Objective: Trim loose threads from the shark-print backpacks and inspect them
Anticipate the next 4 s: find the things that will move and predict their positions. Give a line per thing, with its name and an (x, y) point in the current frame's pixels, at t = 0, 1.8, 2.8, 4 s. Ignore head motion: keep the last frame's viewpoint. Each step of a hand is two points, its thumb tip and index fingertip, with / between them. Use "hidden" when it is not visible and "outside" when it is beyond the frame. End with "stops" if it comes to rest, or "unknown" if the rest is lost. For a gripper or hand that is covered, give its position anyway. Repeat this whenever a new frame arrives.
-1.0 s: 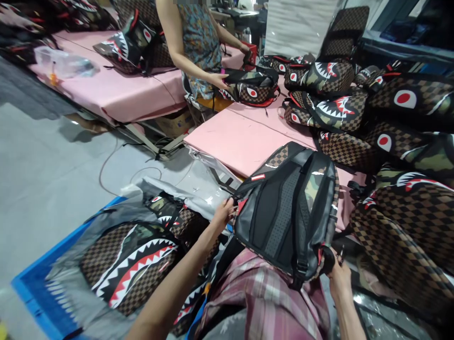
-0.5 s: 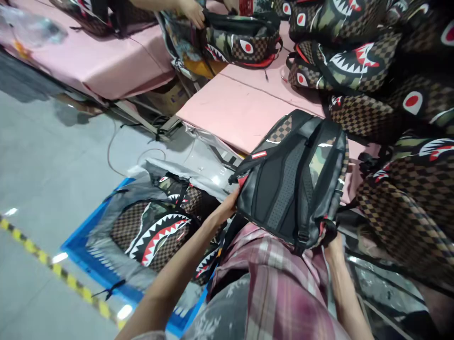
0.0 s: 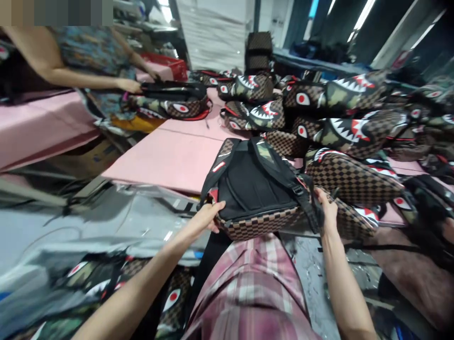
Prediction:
checkered camouflage shark-print backpack: (259, 187) (256, 197) (248, 191) (249, 196)
small dark thread snips: (331, 196) (311, 236) (307, 174) (253, 160)
left hand: (227, 203)/(226, 217) (251, 232)/(244, 235) (193, 180)/(183, 176) (239, 160)/(241, 158)
right hand: (332, 193)/(328, 191) (296, 234)/(298, 239) (294, 173)/(298, 170) (256, 157)/(254, 161)

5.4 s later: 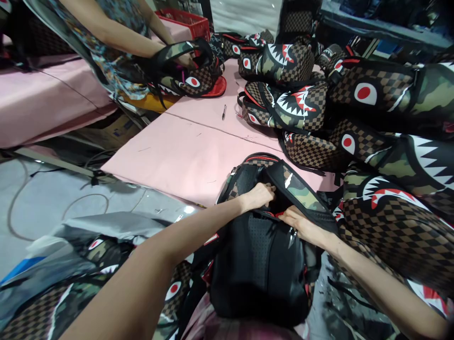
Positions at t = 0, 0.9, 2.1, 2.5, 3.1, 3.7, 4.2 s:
checkered camouflage shark-print backpack: (264, 241) (262, 237) (262, 236) (259, 233) (257, 231) (273, 229) (265, 262)
small dark thread snips: hidden (289, 216) hidden hidden hidden (307, 225) hidden
left hand: (270, 202)/(271, 200) (263, 203)/(264, 203) (255, 194)/(256, 188) (254, 194)/(254, 188) (249, 182)/(250, 177) (255, 272)/(265, 274) outside/(251, 331)

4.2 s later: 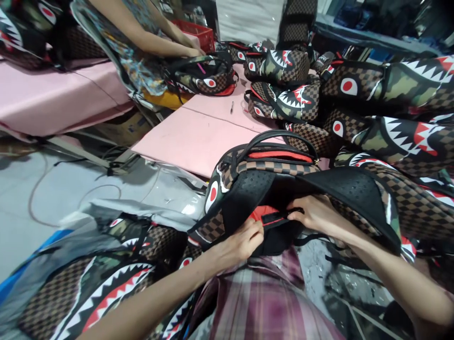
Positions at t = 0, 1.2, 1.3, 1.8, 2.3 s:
checkered camouflage shark-print backpack: (273, 196) (276, 200) (277, 201) (278, 201) (282, 203)
left hand: (256, 237)/(264, 238) (274, 215)/(272, 220) unknown
right hand: (290, 214)/(284, 213) (285, 209)/(282, 203) (286, 212)/(282, 207) (282, 217)/(278, 218) (306, 224)/(299, 229)

